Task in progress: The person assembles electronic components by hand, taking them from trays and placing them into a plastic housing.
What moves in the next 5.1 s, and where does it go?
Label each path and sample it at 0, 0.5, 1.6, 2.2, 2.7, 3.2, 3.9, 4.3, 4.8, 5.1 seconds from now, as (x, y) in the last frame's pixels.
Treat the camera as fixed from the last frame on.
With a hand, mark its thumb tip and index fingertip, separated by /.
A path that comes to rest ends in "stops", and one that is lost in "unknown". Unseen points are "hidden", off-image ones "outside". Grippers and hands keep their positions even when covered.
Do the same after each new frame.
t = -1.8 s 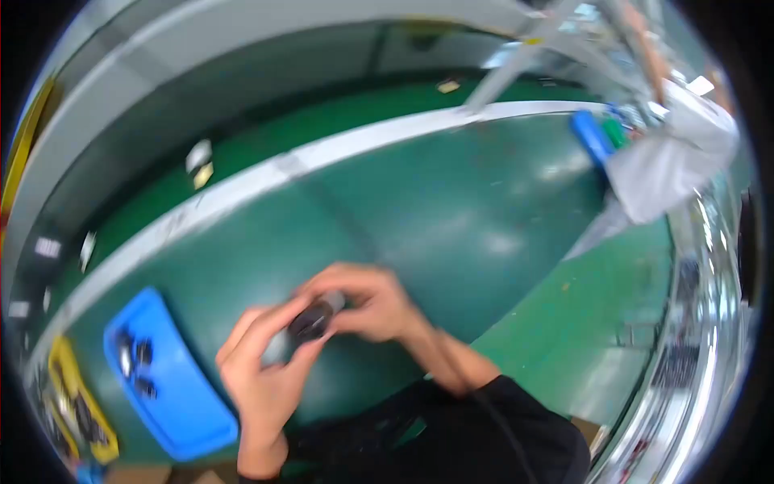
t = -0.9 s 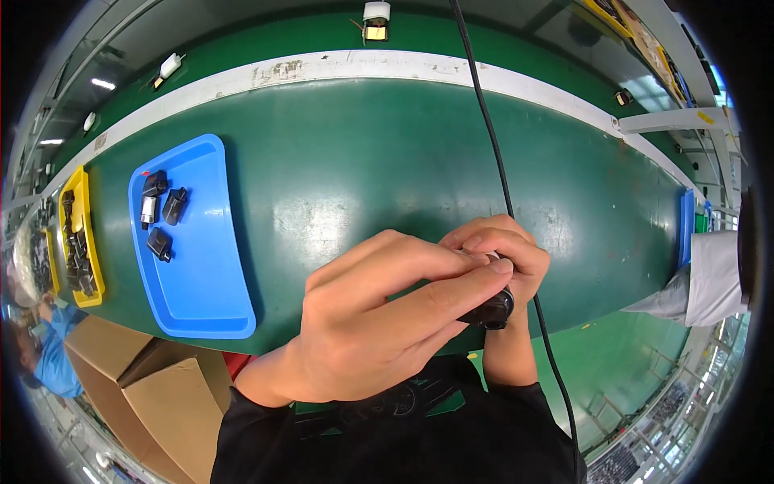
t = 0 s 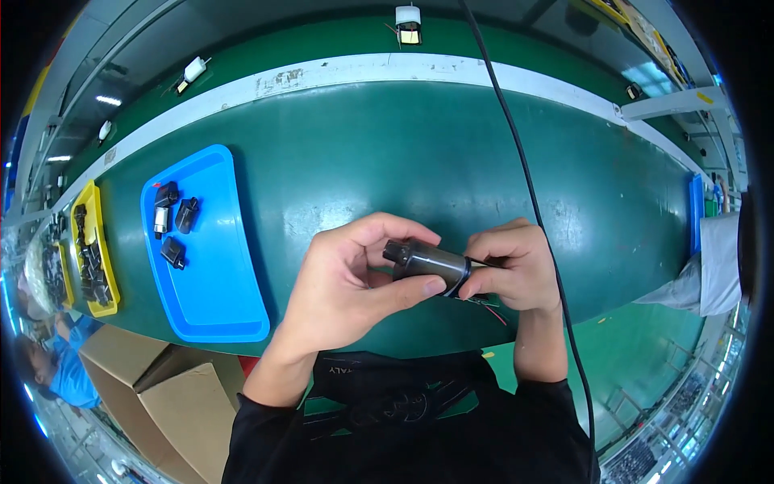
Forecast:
dark translucent plastic housing: (426, 264) (416, 269) (323, 16) stops
white-capped electronic module: (474, 275) (461, 274) (347, 24) stops
dark translucent plastic housing: (186, 214) (186, 214) (186, 214) (189, 220) (247, 256) (297, 236) (341, 262) (406, 294) (414, 300) (423, 307)
white-capped electronic module: (408, 24) (408, 24) hidden (444, 133) (327, 329) (279, 293) (338, 280) (347, 268) (382, 262) (396, 264)
left hand: (433, 285)/(433, 235) (425, 283)/(425, 244) (162, 303)/(168, 297) (189, 237)/(170, 208) (215, 259)/(249, 208) (264, 236)/(302, 206) (347, 286)/(329, 233) (382, 309)/(386, 260) (386, 312)/(395, 266) (397, 315)/(410, 271)
right hand: (453, 292)/(464, 280) (440, 290)/(450, 278) (434, 6)/(466, 21) (455, 127)/(450, 120) (372, 301)/(343, 311) (347, 282)/(349, 243) (378, 289)/(377, 240) (411, 298)/(386, 240) (404, 268)/(396, 253) (410, 276)/(405, 261)

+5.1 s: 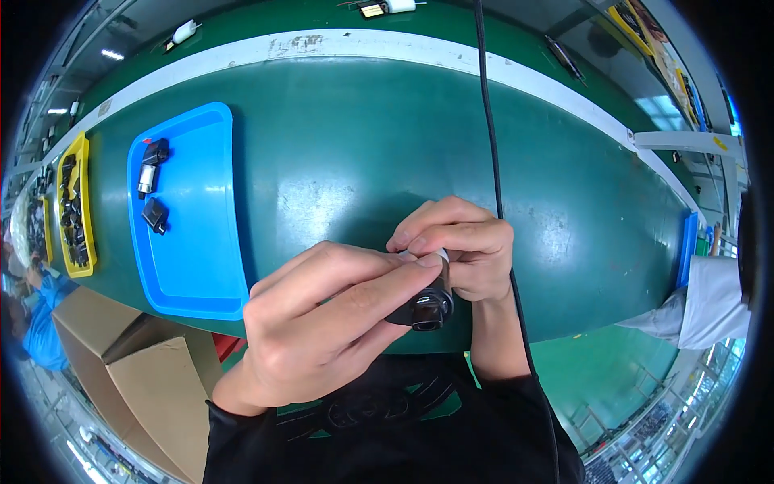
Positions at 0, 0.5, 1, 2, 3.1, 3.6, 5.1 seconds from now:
dark translucent plastic housing: (426, 304) (427, 303) (431, 309) (443, 315) (422, 287) (398, 258) (455, 33)
white-capped electronic module: (437, 257) (435, 253) (442, 260) hidden (462, 268) (450, 269) (477, 55)
left hand: (397, 311)/(425, 265) (400, 299)/(420, 260) (399, 304)/(424, 266) (388, 319)/(427, 276) (402, 303)/(427, 250) (405, 282)/(409, 232) (161, 209)/(149, 188)
right hand: (412, 268)/(410, 251) (412, 267)/(412, 244) (415, 273)/(412, 248) (415, 300)/(417, 252) (428, 316)/(434, 235) (418, 283)/(432, 274) (446, 41)/(455, 59)

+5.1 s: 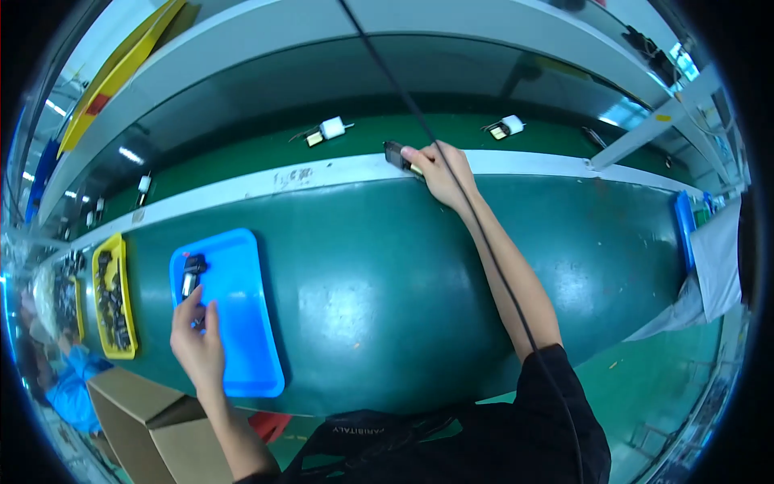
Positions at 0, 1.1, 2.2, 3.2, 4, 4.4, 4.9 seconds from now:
dark translucent plastic housing: (400, 155) (573, 128) stops
white-capped electronic module: (418, 168) (584, 139) stops
dark translucent plastic housing: (197, 317) (233, 314) (377, 294) (434, 333) (443, 344) (407, 317) (404, 316)
white-capped electronic module: (507, 127) (455, 401) (428, 311) hidden hidden (451, 323) (445, 322)
left hand: (210, 306)/(199, 290) (252, 325)/(228, 296) (376, 308)/(368, 261) (427, 337)/(429, 307) (429, 345)/(437, 319) (417, 335)/(410, 288) (412, 330)/(411, 297)
right hand: (405, 152)/(418, 163) (468, 413)/(452, 398) (417, 322)/(426, 293) (430, 332)/(430, 291) (431, 340)/(434, 298) (437, 345)/(442, 316) (426, 326)/(439, 337)

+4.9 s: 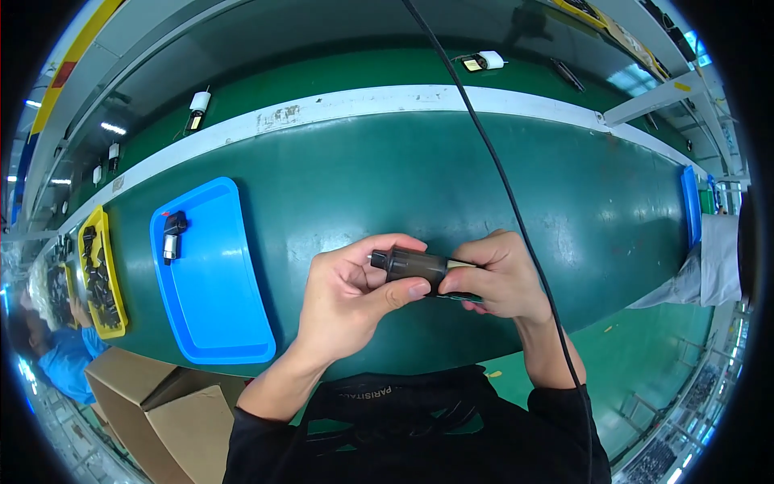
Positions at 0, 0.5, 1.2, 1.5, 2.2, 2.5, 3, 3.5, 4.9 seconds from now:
dark translucent plastic housing: (410, 267) (359, 156) (510, 74) stops
white-capped electronic module: (458, 275) (398, 152) (526, 79) stops
dark translucent plastic housing: (171, 247) (171, 247) (171, 247) (196, 244) (302, 234) (353, 244) (400, 251) (454, 286) (466, 303)
white-capped electronic module: (485, 60) (485, 60) (515, 73) (547, 180) (407, 271) (420, 268) (457, 270) (459, 248) hidden
left hand: (419, 284)/(417, 244) (313, 233)/(284, 196) (194, 259)/(164, 260) (189, 243)/(166, 236) (268, 251)/(281, 189) (333, 261)/(329, 204) (380, 270)/(369, 213) (431, 296)/(432, 261) (436, 319)/(446, 282)
right hand: (434, 279)/(448, 292) (378, 165)/(383, 167) (517, 62)/(530, 69) (551, 170)/(548, 153) (392, 294)/(397, 244) (407, 285)/(418, 240) (422, 286)/(441, 243) (431, 281)/(427, 238) (435, 294)/(434, 252)

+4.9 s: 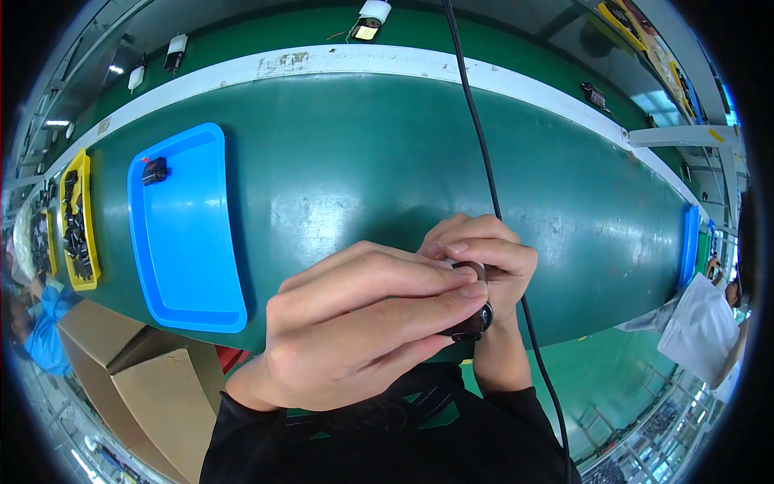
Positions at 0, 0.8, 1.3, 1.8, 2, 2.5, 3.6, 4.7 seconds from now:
dark translucent plastic housing: (469, 309) (468, 309) (435, 280) (405, 257) (403, 254) (390, 220) (456, 33) (456, 33)
white-capped electronic module: hidden (445, 259) (480, 273) (457, 272) (455, 268) (441, 244) (471, 43) (471, 43)
dark translucent plastic housing: (154, 171) (154, 171) (154, 171) (154, 171) (154, 171) (154, 171) (159, 173) (312, 254)
white-capped electronic module: (371, 18) (371, 18) (371, 18) (371, 18) (371, 18) (371, 18) (510, 43) (320, 275)
left hand: (439, 328)/(463, 292) (433, 327)/(466, 294) (413, 308)/(430, 235) (405, 273)/(410, 221) (403, 266)/(406, 220) (386, 233)/(386, 189) (162, 171)/(150, 178) (296, 277)/(297, 214)
right hand: (438, 295)/(446, 248) (429, 286)/(446, 244) (425, 292)/(439, 227) (433, 278)/(452, 273) (427, 273)/(448, 273) (420, 222)/(432, 242) (503, 44)/(523, 39) (370, 294)/(380, 253)

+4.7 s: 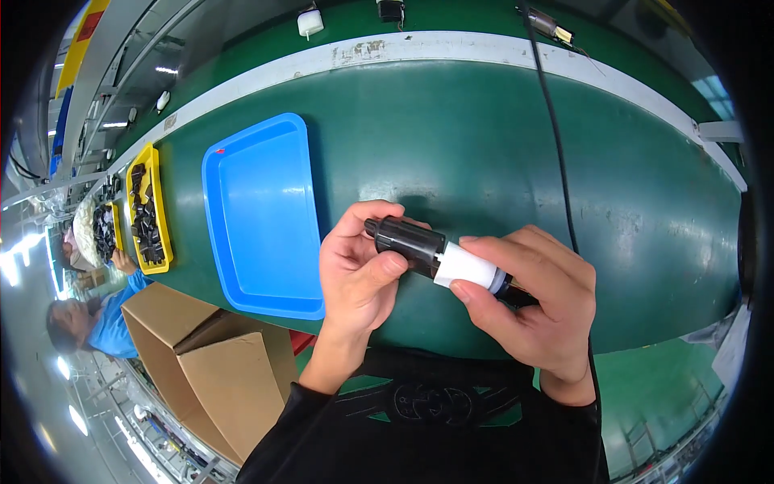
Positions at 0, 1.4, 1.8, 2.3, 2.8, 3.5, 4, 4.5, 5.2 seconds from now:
dark translucent plastic housing: (408, 243) (514, 315) (513, 315) (511, 320) (508, 322) (505, 326) (494, 309) (483, 269) (457, 238)
white-capped electronic module: (474, 272) (518, 268) (515, 271) (519, 275) (514, 280) (482, 276) (530, 294) (540, 286) (520, 266)
left hand: (390, 266)/(389, 203) (514, 323)/(512, 286) (508, 325)/(510, 289) (509, 326)/(507, 289) (505, 326)/(506, 292) (505, 326)/(509, 294) (493, 326)/(505, 282) (481, 290)/(479, 234) (464, 241)/(461, 210)
right hand: (463, 286)/(476, 244) (498, 305)/(503, 258) (493, 278)/(500, 259) (490, 306)/(495, 260) (487, 305)/(494, 259) (482, 287)/(494, 254) (493, 318)/(511, 260) (508, 295)/(514, 297) (478, 244)/(495, 271)

